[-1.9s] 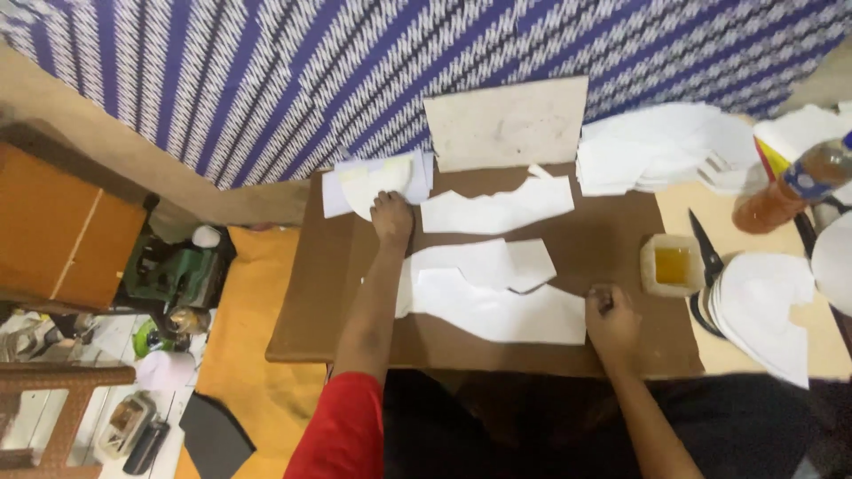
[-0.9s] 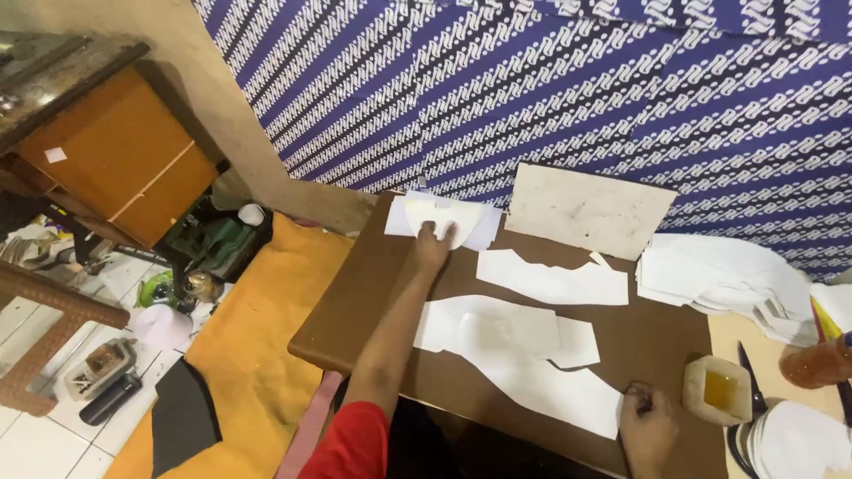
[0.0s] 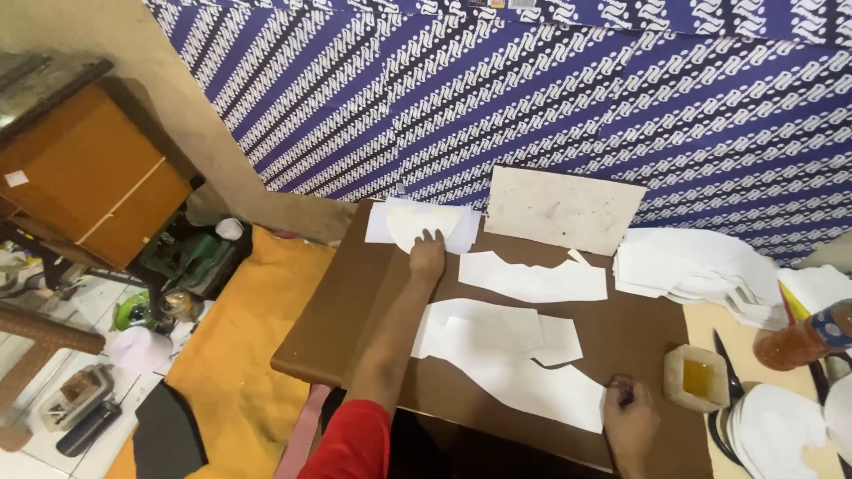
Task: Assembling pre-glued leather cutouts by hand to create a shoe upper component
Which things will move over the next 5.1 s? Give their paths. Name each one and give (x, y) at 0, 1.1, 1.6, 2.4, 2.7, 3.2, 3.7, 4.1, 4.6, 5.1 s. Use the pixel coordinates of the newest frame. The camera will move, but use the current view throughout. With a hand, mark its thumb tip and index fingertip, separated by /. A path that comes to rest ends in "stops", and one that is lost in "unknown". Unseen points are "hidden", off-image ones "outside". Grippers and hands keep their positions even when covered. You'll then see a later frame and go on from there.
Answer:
white rounded notched toe cutout: (779, 432) (553, 413) (652, 354) (648, 386) (644, 385) (642, 383) (634, 374) (615, 367) (628, 375) (628, 376)
long white scalloped cutout: (513, 375) (513, 375) (509, 369) (505, 373) (508, 377) (492, 389) stops
left hand: (434, 254)/(437, 229) (615, 395)/(619, 394) (582, 424)/(604, 396) (598, 419)/(599, 381) (596, 412)/(605, 374) (554, 399)/(569, 376) (576, 412)/(587, 392) stops
right hand: (617, 389)/(616, 381) (603, 417)/(600, 411) (649, 387)/(676, 371) (630, 398)/(659, 396) (633, 404)/(660, 400) (628, 404)/(657, 397) (620, 393)/(645, 383) (615, 395)/(637, 382) (621, 394)/(644, 393) (622, 398)/(642, 396)

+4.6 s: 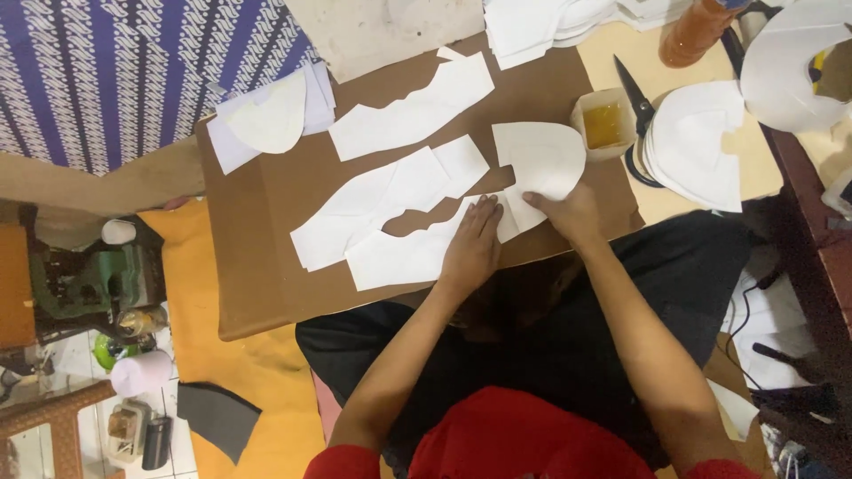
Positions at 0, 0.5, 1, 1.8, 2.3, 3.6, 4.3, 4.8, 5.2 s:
left hand: (493, 235)/(501, 207) (494, 235)/(500, 210) (495, 236)/(506, 204) (496, 233)/(510, 196) (485, 217)/(506, 197) (519, 208)/(510, 194) (522, 226)/(510, 193) (527, 255)/(524, 230) (533, 249)/(523, 222)
right hand: (527, 195)/(553, 177) (530, 197)/(553, 180) (528, 198)/(554, 182) (528, 197)/(552, 176) (525, 197)/(550, 179) (523, 222)/(542, 207) (545, 210)/(574, 203) (532, 222)/(540, 218) (530, 222)/(541, 217)

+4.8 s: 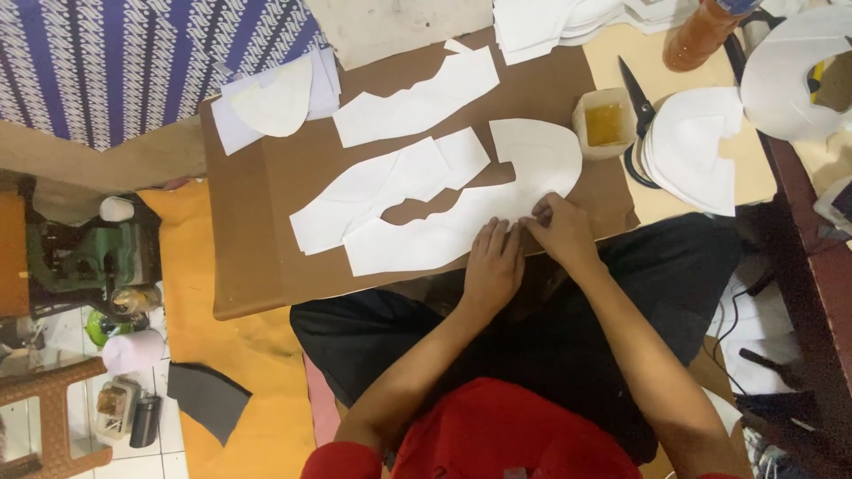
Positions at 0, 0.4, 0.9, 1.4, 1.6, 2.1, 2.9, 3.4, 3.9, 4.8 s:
white rounded notched toe cutout: (543, 156) (543, 155) (543, 156) (543, 156) (544, 157) (544, 157) (518, 167) (555, 223) (530, 329) (546, 264)
long white scalloped cutout: (418, 245) (419, 245) (419, 245) (419, 245) (419, 245) (420, 246) (409, 245) (407, 241) (419, 253) (486, 192)
left hand: (520, 249)/(518, 224) (526, 244)/(517, 217) (525, 231)/(509, 199) (515, 218)/(504, 187) (509, 229)/(509, 196) (511, 255)/(514, 225) (508, 166)/(491, 159) (468, 209)/(464, 202) (446, 208)/(405, 234) (494, 182)/(499, 173)
right hand: (526, 218)/(535, 214) (525, 218)/(536, 213) (528, 221)/(535, 214) (531, 221)/(537, 214) (530, 219)/(537, 214) (526, 220)/(535, 214) (539, 207)/(549, 212) (524, 211)/(535, 196) (502, 309)/(509, 301) (522, 236)/(523, 228)

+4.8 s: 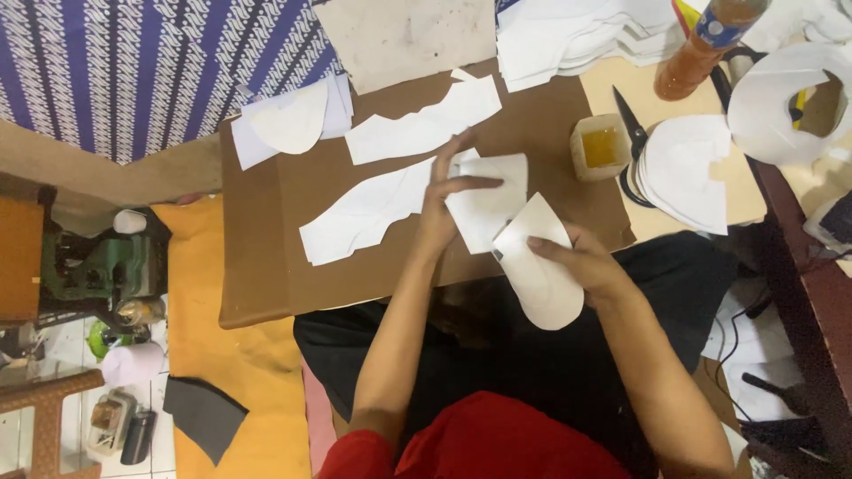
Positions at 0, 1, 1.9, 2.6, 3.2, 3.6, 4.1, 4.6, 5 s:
white rounded notched toe cutout: (543, 269) (525, 270) (527, 275) (524, 277) (515, 281) (509, 281) stops
long white scalloped cutout: (487, 200) (506, 176) (523, 182) (523, 183) (520, 186) stops
left hand: (494, 190)/(499, 182) (491, 220)/(495, 189) (502, 228)/(512, 202) (515, 242)/(518, 204) (506, 242)/(509, 203) (503, 243)/(505, 202) (504, 249)/(504, 205) (505, 251)/(504, 203) (503, 246)/(502, 196)
right hand: (521, 241)/(522, 236) (520, 241)/(537, 236) (528, 242)/(542, 236) (526, 240)/(542, 233) (539, 241)/(547, 241) (542, 248)/(554, 251) (544, 246)/(553, 253) (544, 247)/(554, 253) (542, 239)/(555, 233)

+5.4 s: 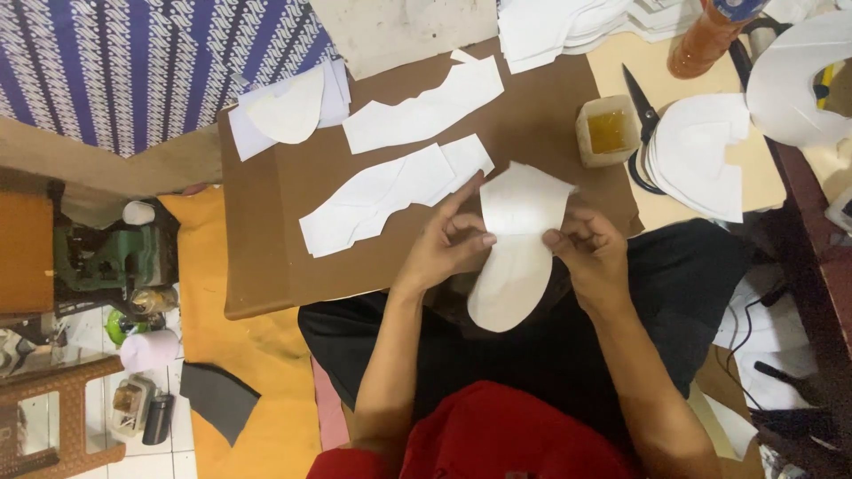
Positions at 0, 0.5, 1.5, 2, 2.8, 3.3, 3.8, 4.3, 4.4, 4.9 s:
white rounded notched toe cutout: (510, 283) (496, 273) (493, 285) (487, 273) (482, 259) (482, 271) (513, 264) (531, 191) (532, 190) (507, 169)
long white scalloped cutout: (524, 200) (530, 194) (522, 208) (512, 205) (511, 194) (510, 201) (538, 194) (551, 274) (553, 277) (509, 284)
left hand: (493, 240)/(475, 174) (491, 237)/(486, 225) (492, 241)/(489, 240) (497, 237)/(491, 234) (475, 216)/(475, 226) (498, 235)/(481, 244) (485, 251)/(486, 251) (468, 219)/(505, 235) (482, 227)/(540, 249) (473, 214)/(475, 198)
right hand: (544, 231)/(557, 215) (540, 235)/(556, 213) (490, 240)/(516, 211) (501, 245)/(511, 232) (512, 232)/(524, 233) (499, 243)/(507, 221) (562, 201)/(523, 203) (572, 270)/(503, 212) (576, 279)/(506, 211) (543, 233)/(525, 209)

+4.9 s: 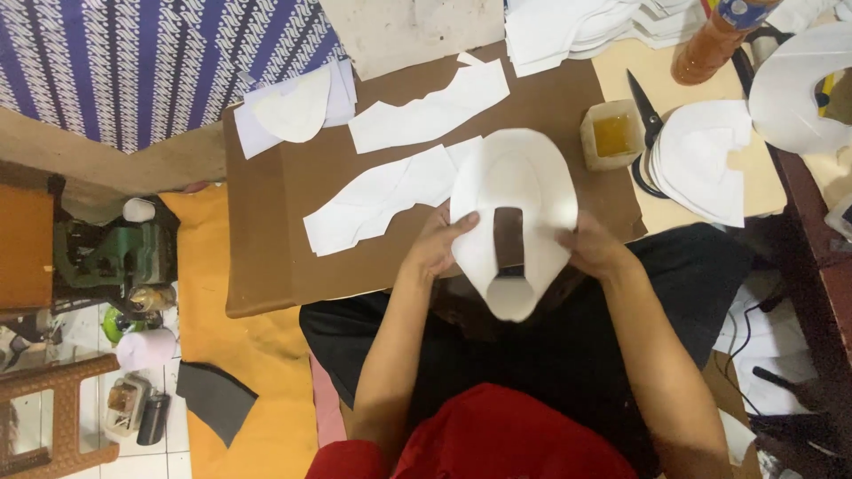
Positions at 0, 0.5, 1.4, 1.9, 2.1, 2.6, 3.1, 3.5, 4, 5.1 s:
white rounded notched toe cutout: (513, 170) (518, 152) (516, 160) (522, 159) (522, 158) (518, 167) (506, 186) (505, 189) (505, 205) (505, 195)
long white scalloped cutout: (513, 285) (517, 237) (508, 238) (510, 236) (509, 236) (522, 243) (505, 286) (507, 287) (510, 298) (511, 275)
left hand: (478, 214)/(480, 199) (499, 189)/(480, 172) (491, 207)/(474, 207) (474, 204)/(452, 211) (466, 208)/(448, 217) (481, 205)/(457, 205) (468, 239)/(478, 228) (485, 249)/(482, 213) (497, 260)/(492, 202) (483, 254)/(481, 215)
right hand: (548, 234)/(529, 211) (540, 191)/(556, 182) (498, 200)/(520, 203) (486, 203)/(507, 202) (485, 205)/(504, 199) (562, 197)/(590, 186) (548, 207)/(535, 207) (527, 230)/(535, 212) (518, 260)/(521, 226) (521, 244)/(535, 231)

